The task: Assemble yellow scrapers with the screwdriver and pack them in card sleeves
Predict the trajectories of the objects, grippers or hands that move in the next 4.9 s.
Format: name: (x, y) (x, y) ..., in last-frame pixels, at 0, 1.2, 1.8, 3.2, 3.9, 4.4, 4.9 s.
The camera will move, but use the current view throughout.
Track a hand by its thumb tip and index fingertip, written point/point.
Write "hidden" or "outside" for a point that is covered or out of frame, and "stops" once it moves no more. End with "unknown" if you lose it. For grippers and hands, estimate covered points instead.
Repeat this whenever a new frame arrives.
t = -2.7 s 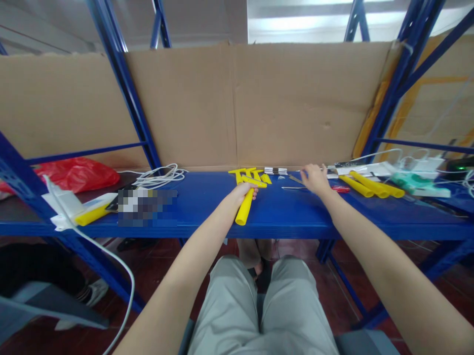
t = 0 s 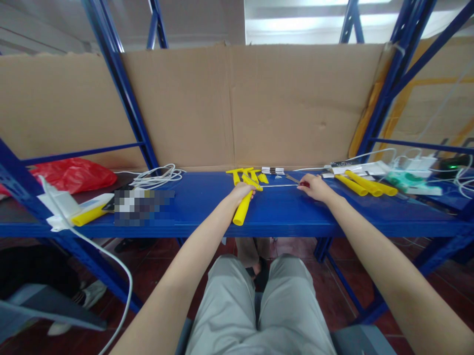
red-handled screwdriver: (301, 184) (301, 185) (298, 183) (291, 193) stops
right hand: (297, 186)/(299, 186) (297, 186)/(299, 187) (295, 185)/(297, 186) (289, 191)/(291, 196) (288, 192)/(291, 189) (289, 195)/(292, 190) (291, 191)/(292, 189)

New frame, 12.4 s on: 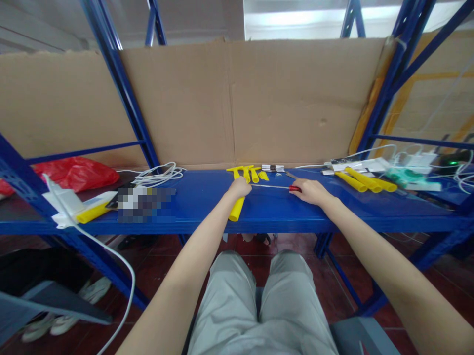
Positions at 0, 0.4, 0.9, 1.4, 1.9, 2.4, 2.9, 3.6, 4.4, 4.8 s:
yellow T-shaped scraper: (238, 202) (239, 203) (240, 202) (243, 193) (246, 183) (238, 189) stops
right hand: (291, 189)/(292, 190) (299, 187)/(299, 186) (301, 186)/(296, 180) (302, 187)/(297, 179) (302, 187)/(296, 181) (302, 187)/(296, 181) (302, 187)/(296, 182) (295, 177)/(288, 175) (281, 177)/(274, 175) (279, 178)/(275, 179)

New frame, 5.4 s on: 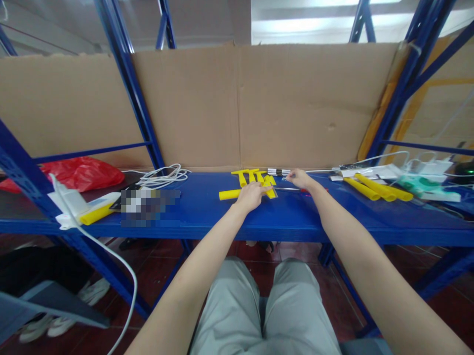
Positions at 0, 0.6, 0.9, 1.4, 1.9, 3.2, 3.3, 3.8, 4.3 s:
right hand: (286, 179)/(285, 181) (268, 189)/(270, 191) (267, 189)/(269, 193) (266, 190)/(268, 194) (266, 191)/(270, 194) (269, 187)/(271, 181) (270, 187)/(273, 181) (275, 187)/(276, 181) (291, 182)/(284, 179)

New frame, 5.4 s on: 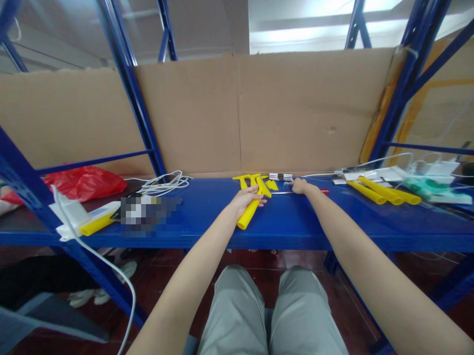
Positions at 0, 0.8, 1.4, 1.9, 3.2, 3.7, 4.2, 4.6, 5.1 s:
right hand: (292, 187)/(288, 184) (290, 185)/(287, 186) (288, 186)/(283, 183) (286, 185)/(283, 186) (282, 189)/(281, 185) (285, 189)/(284, 186) (285, 187)/(283, 190) (278, 182)/(277, 184) (267, 185)/(270, 186)

